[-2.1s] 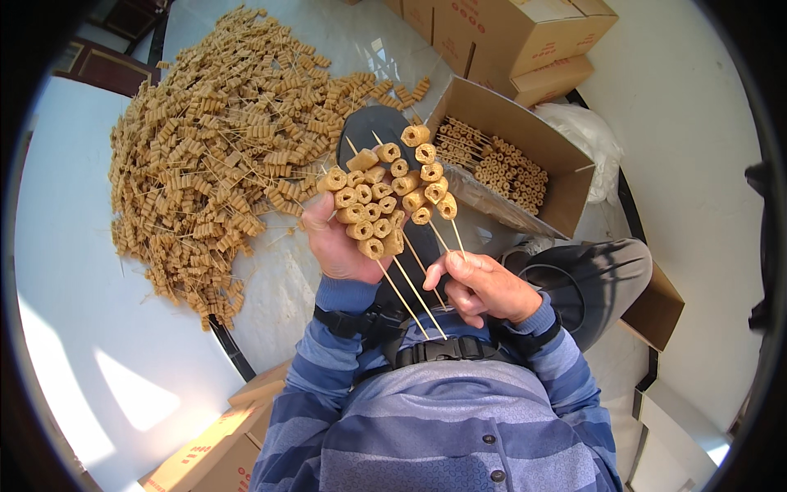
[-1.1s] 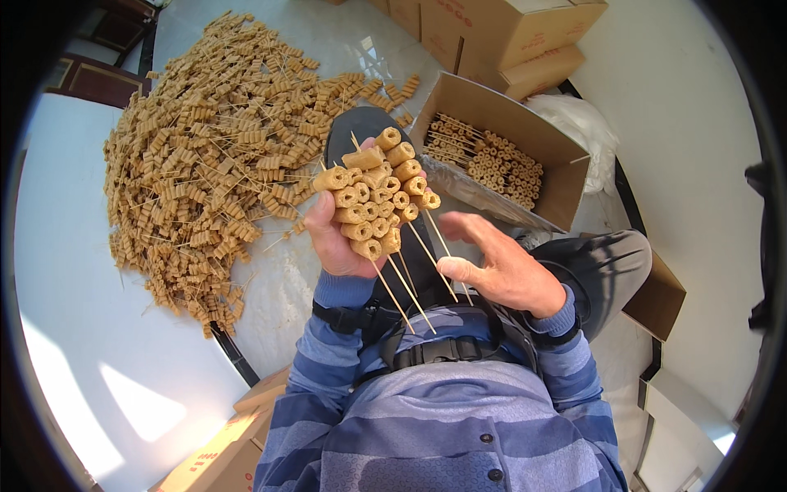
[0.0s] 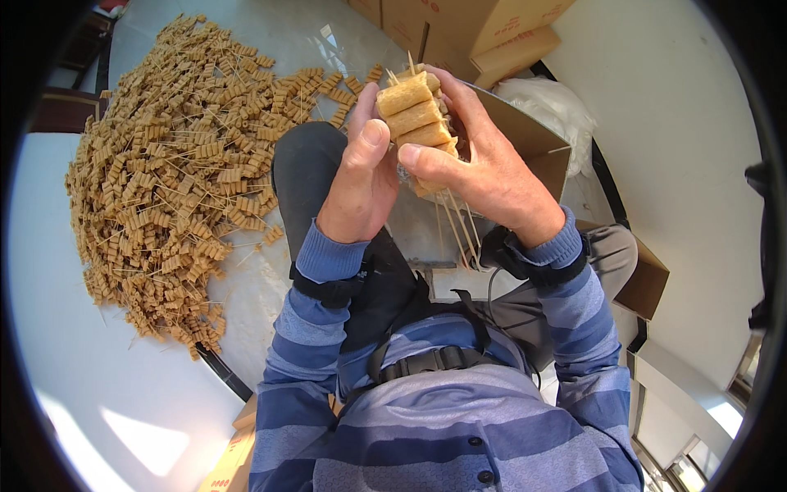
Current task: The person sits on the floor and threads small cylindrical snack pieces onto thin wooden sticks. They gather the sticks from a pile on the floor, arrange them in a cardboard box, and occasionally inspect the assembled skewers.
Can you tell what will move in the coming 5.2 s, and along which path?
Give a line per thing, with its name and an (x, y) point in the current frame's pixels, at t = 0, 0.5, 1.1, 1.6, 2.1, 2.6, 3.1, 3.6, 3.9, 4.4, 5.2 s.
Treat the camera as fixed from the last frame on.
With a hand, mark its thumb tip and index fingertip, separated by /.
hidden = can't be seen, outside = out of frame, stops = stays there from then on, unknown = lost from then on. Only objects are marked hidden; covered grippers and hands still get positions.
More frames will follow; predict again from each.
bundle of snack skewers: (419, 129) (439, 139) (418, 136) (464, 143) (465, 137) (465, 133) (416, 131) (409, 140) (410, 143) (418, 151) (418, 151)
left hand: (372, 113)/(391, 83) (225, 145)/(276, 105) (273, 132)/(305, 110) (420, 152)/(435, 149) (417, 183)/(428, 168) (398, 162)/(408, 152) (393, 163)/(400, 152) (392, 165)/(394, 144) (400, 164)/(412, 130) (395, 166)/(404, 139) (397, 167)/(407, 136)
right hand: (408, 153)/(430, 75) (440, 154)/(442, 113) (419, 141)/(423, 133) (475, 150)/(476, 137) (477, 146)/(479, 141) (474, 139)/(475, 134) (429, 135)/(428, 121) (415, 153)/(412, 130) (416, 158)/(412, 145) (449, 198)/(455, 198) (448, 192)/(448, 191)

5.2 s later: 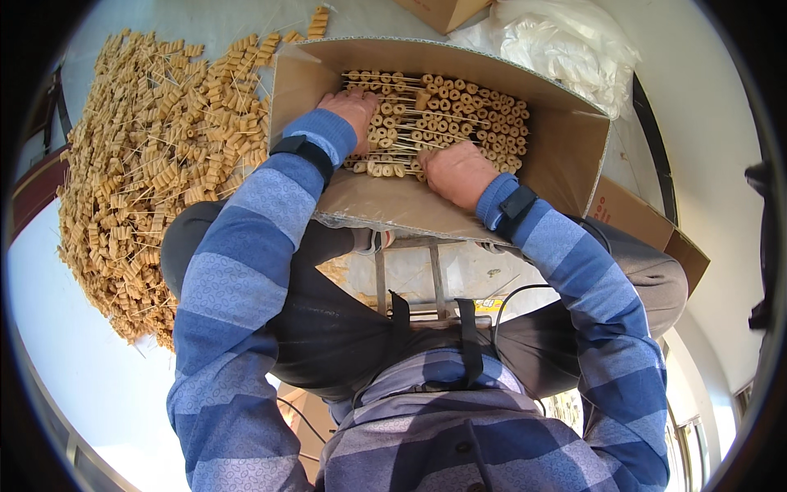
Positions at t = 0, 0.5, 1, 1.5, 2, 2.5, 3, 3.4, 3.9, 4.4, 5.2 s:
bundle of snack skewers: hidden hidden hidden hidden (260, 234) (260, 234) (260, 234) (260, 234) (268, 249) (183, 325) (155, 284)
left hand: (362, 148)/(370, 100) (366, 160)/(374, 109) (358, 145)/(375, 114) (369, 134)/(375, 114) (407, 159)/(395, 81) (279, 290)/(282, 284) (325, 275)/(320, 269) (262, 258)/(252, 245) (276, 253)/(280, 250) (219, 344)/(227, 334) (190, 265)/(199, 259)
right hand: (435, 172)/(436, 168) (416, 171)/(418, 168) (408, 158)/(415, 156) (411, 150)/(416, 147) (474, 164)/(473, 165) (454, 199)/(456, 195) (464, 238)/(465, 231) (444, 228)/(450, 225) (366, 210)/(366, 198) (237, 358)/(233, 344) (221, 346)/(229, 338)

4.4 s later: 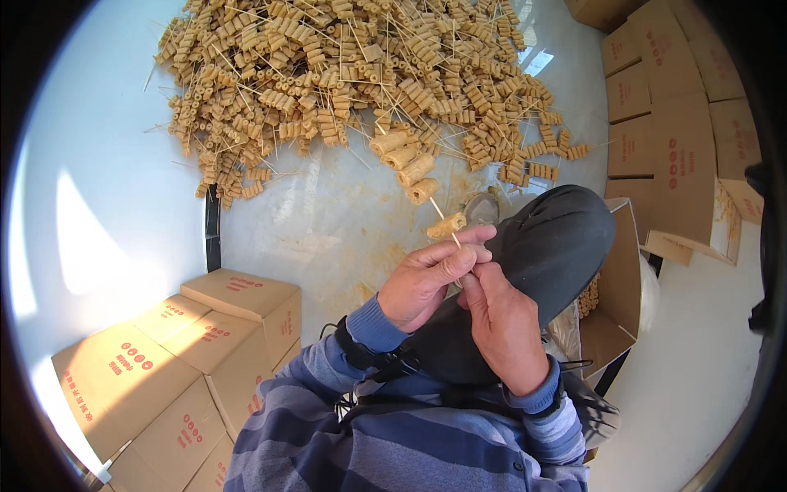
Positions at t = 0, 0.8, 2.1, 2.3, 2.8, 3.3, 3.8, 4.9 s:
bundle of snack skewers: (416, 175) (503, 144) (482, 152) (483, 155) (546, 132) (543, 129) (572, 169) (556, 153)
left hand: (463, 252)/(487, 257) (342, 113)/(349, 120) (364, 81)/(372, 86) (363, 92)/(373, 94) (393, 126)/(409, 134) (488, 222)/(496, 236) (518, 266)/(515, 280) (394, 104)/(397, 89)
right hand: (462, 282)/(468, 266) (495, 264)/(481, 261) (480, 278)/(470, 264) (481, 281)/(472, 266) (513, 243)/(490, 241) (518, 239)/(499, 219) (528, 245)/(502, 251) (520, 217)/(498, 220)

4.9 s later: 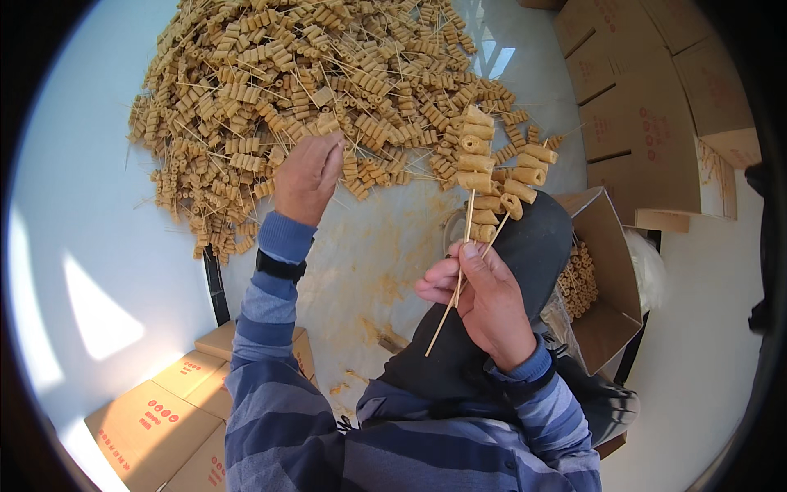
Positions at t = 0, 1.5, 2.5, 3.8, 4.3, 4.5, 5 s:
bundle of snack skewers: (498, 172) (617, 310) (602, 327) (577, 327) (597, 327) (593, 333) (577, 338)
left hand: (338, 156)/(337, 141) (588, 327)/(593, 284) (582, 333)/(603, 265) (570, 306)/(603, 271) (567, 300)/(603, 263) (576, 315)/(607, 266) (555, 305)/(601, 278)
right hand: (471, 246)/(450, 253) (569, 373)/(554, 359) (558, 384)/(541, 373) (536, 393)/(536, 378) (546, 389)/(535, 371) (544, 392)/(530, 372) (544, 396)/(519, 380)

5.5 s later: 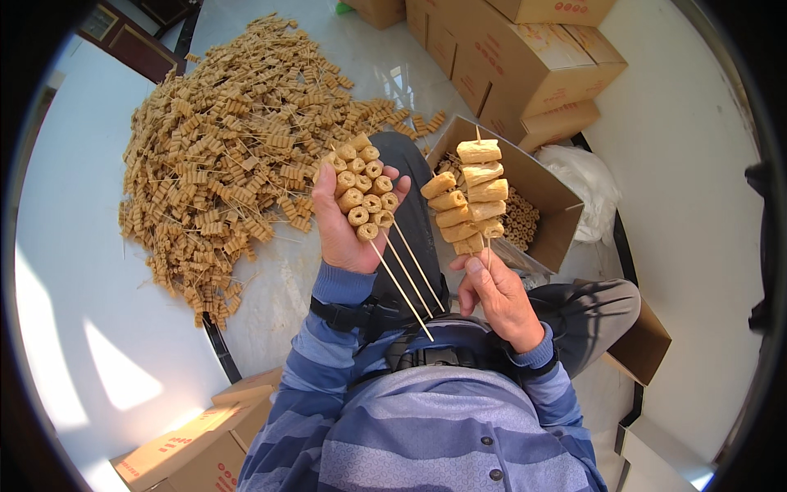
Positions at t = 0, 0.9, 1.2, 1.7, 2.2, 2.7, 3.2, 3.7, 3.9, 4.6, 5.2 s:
bundle of snack skewers: (406, 194) (410, 202) (411, 198) (409, 206) (405, 213) (408, 215) (407, 214) (404, 213) (412, 211) (412, 215) (420, 209)
left hand: (320, 165)/(363, 154) (350, 180)/(402, 162) (346, 181)/(399, 157) (348, 183)/(408, 160) (348, 192)/(419, 169) (351, 193)/(419, 173) (356, 194)/(425, 171) (348, 196)/(416, 169) (360, 202)/(414, 171) (346, 193)/(420, 169) (374, 195)/(425, 167)
right hand: (474, 257)/(456, 263) (467, 240)/(463, 238) (474, 239)/(480, 233) (457, 264)/(462, 258) (459, 259)/(477, 216) (454, 245)/(461, 203) (439, 245)/(454, 200) (459, 247)/(468, 195) (446, 247)/(454, 199) (460, 240)/(460, 206) (412, 253)/(462, 167)

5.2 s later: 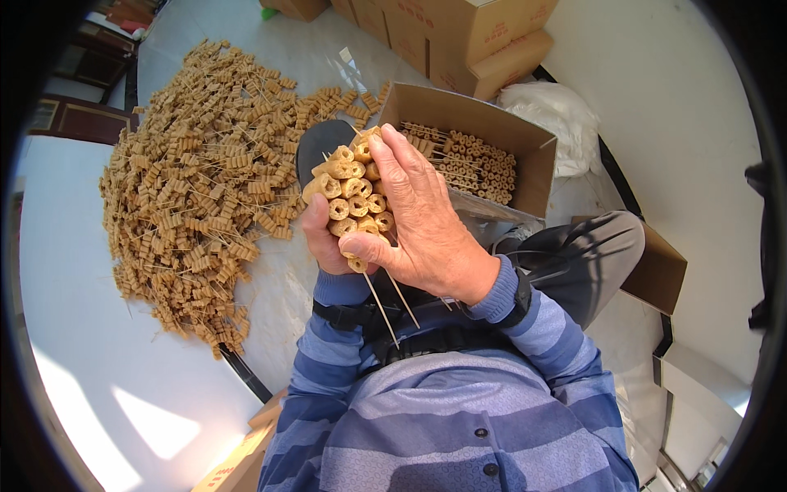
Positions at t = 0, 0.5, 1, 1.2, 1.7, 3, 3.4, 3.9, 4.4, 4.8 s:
bundle of snack skewers: (353, 197) (336, 168) (345, 176) (351, 176) (395, 161) (512, 100) (466, 123) (430, 137) (416, 143) (411, 143)
left hand: (302, 198)/(354, 149) (296, 176)/(341, 131) (302, 187)/(347, 145) (299, 190)/(345, 146) (358, 163)/(385, 133) (415, 168)/(416, 150) (421, 179)/(405, 164) (407, 187)/(396, 177) (411, 187)/(409, 181) (410, 186)/(408, 179)
right hand: (353, 246)/(384, 139) (328, 223)/(371, 129) (342, 223)/(381, 147) (346, 224)/(388, 147) (393, 203)/(411, 144) (513, 125)/(525, 91) (469, 150)/(487, 103) (438, 161)/(442, 115) (429, 157)/(424, 127) (424, 152)/(415, 128)

